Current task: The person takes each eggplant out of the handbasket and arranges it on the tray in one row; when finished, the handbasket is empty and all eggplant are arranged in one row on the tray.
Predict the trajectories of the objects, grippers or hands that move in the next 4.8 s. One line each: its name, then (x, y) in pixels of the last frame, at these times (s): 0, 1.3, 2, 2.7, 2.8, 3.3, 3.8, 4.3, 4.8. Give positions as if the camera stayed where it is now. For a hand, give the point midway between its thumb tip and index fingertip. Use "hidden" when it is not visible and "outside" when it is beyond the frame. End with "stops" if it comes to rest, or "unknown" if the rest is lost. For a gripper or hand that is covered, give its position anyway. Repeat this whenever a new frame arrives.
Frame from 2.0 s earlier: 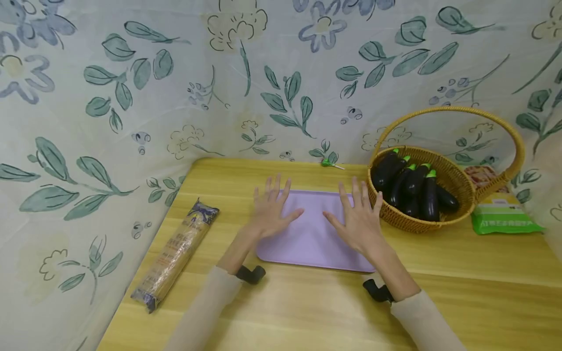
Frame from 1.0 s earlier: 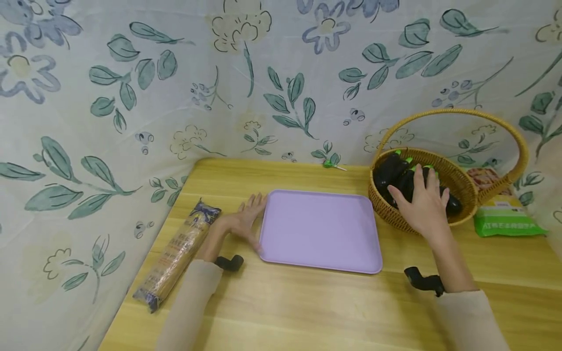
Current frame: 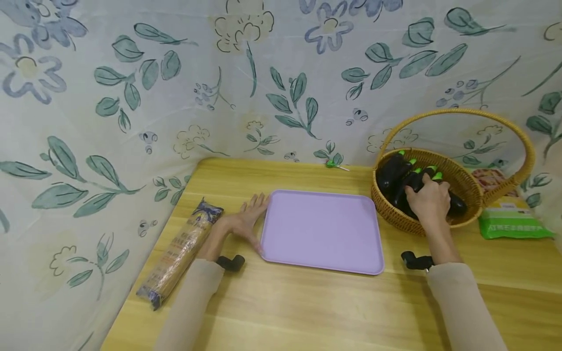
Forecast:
dark purple eggplant with green stem: (420, 181) (424, 185) (326, 208) (279, 222) stops
right hand: (423, 180) (434, 190) (338, 217) (282, 230) (279, 231) (271, 226) (272, 225) (275, 224) (275, 222)

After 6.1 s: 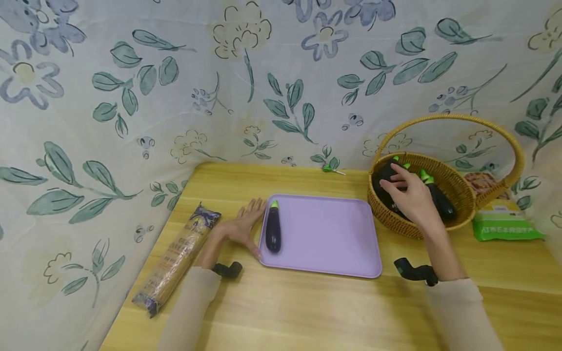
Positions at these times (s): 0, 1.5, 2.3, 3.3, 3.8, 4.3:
dark purple eggplant with green stem: (385, 175) (384, 174) (391, 183) (309, 227) (292, 227) (288, 225)
right hand: (390, 172) (392, 169) (401, 178) (315, 223) (298, 224) (292, 223)

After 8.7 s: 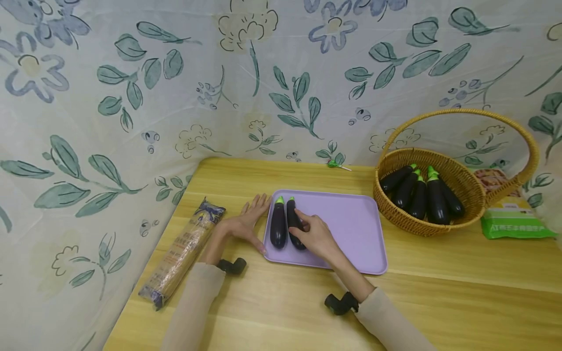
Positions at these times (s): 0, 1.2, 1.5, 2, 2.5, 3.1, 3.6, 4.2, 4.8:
right hand: (297, 218) (372, 192) (411, 180) (450, 181) (447, 185) (444, 186) (441, 191) (440, 190) (441, 187)

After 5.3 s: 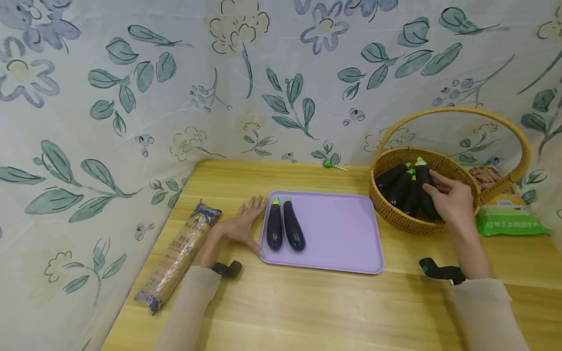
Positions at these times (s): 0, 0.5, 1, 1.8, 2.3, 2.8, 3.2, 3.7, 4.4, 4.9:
dark purple eggplant with green stem: (427, 189) (413, 192) (350, 214) (310, 224) (306, 226) (303, 229) (301, 230) (303, 229) stops
right hand: (434, 175) (419, 181) (353, 203) (312, 211) (310, 214) stops

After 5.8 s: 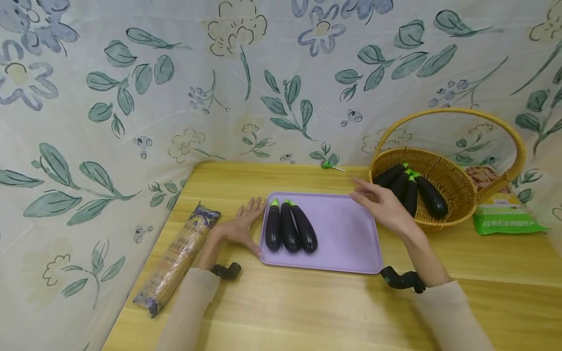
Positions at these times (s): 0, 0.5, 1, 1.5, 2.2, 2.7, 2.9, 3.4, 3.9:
dark purple eggplant with green stem: (430, 196) (429, 195) (428, 194) (429, 194) (429, 195) (428, 197) (428, 195) (431, 180) (423, 192)
right hand: (357, 186) (411, 174) (434, 178) (437, 179) (437, 185) (436, 186) (437, 183) (440, 171) (435, 185)

